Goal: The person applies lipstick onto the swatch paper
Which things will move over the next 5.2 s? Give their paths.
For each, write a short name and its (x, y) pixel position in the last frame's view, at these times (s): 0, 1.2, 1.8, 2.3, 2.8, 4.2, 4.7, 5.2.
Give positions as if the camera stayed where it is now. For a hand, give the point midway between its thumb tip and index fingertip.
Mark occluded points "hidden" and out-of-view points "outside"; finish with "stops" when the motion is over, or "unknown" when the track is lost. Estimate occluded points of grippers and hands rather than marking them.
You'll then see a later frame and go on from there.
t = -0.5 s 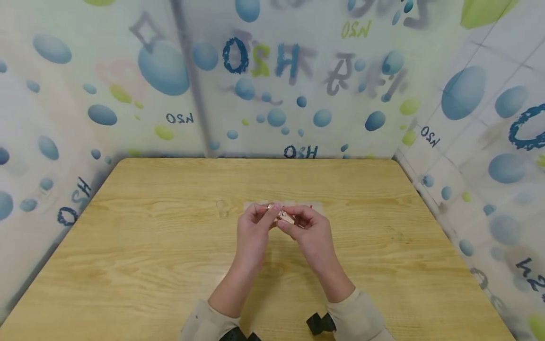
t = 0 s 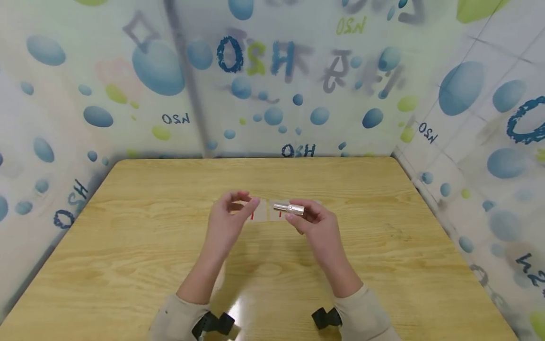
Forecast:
metallic lipstick tube: (289, 208) (293, 204) (294, 202) (296, 198) (293, 197) (283, 203) (281, 205) (278, 206)
clear lipstick cap: hidden (216, 207) (214, 206) (213, 199) (239, 194) (262, 204) stops
left hand: (249, 198) (218, 201) (217, 204) (217, 194) (234, 194) (256, 206) stops
right hand: (283, 209) (289, 204) (290, 203) (293, 198) (294, 193) (280, 201) (277, 204) (274, 206)

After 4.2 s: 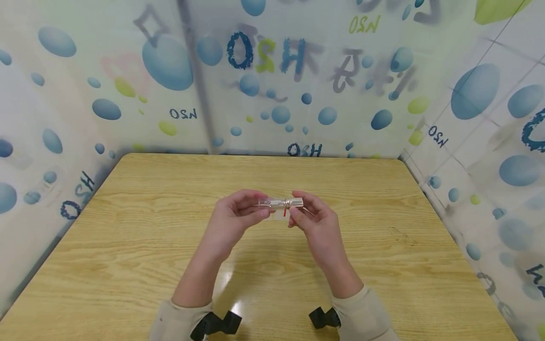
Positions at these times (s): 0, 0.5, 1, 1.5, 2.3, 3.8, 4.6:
metallic lipstick tube: (290, 203) (288, 205) (285, 206) (282, 207) (273, 216) (275, 221) (280, 220)
right hand: (287, 201) (284, 204) (281, 205) (277, 206) (270, 214) (270, 208) (277, 213)

